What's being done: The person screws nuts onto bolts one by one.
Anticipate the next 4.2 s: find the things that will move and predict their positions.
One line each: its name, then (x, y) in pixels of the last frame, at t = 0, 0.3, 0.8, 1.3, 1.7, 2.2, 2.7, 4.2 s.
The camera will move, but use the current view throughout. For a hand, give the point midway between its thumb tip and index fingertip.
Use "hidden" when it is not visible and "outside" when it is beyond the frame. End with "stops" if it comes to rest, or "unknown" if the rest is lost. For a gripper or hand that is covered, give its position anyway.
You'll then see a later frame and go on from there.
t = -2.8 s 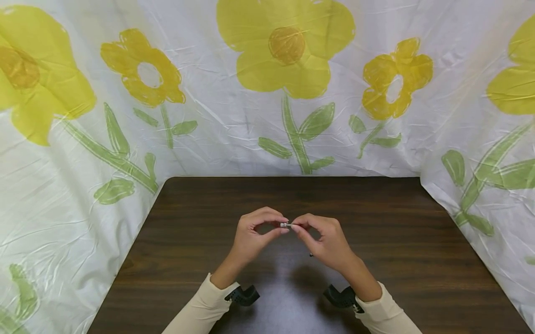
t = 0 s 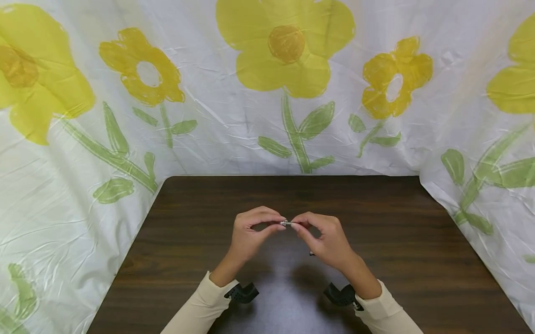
silver bolt: (286, 223) (285, 221) (276, 225) (269, 235) (264, 241) (261, 248) stops
silver hex nut: (283, 223) (283, 221) (274, 225) (268, 235) (262, 240) (258, 248) stops
left hand: (281, 225) (279, 222) (269, 227) (263, 234) (258, 240) (257, 247) (256, 248) (264, 218)
right hand: (289, 228) (287, 227) (278, 228) (269, 239) (264, 244) (261, 250) (261, 250) (281, 221)

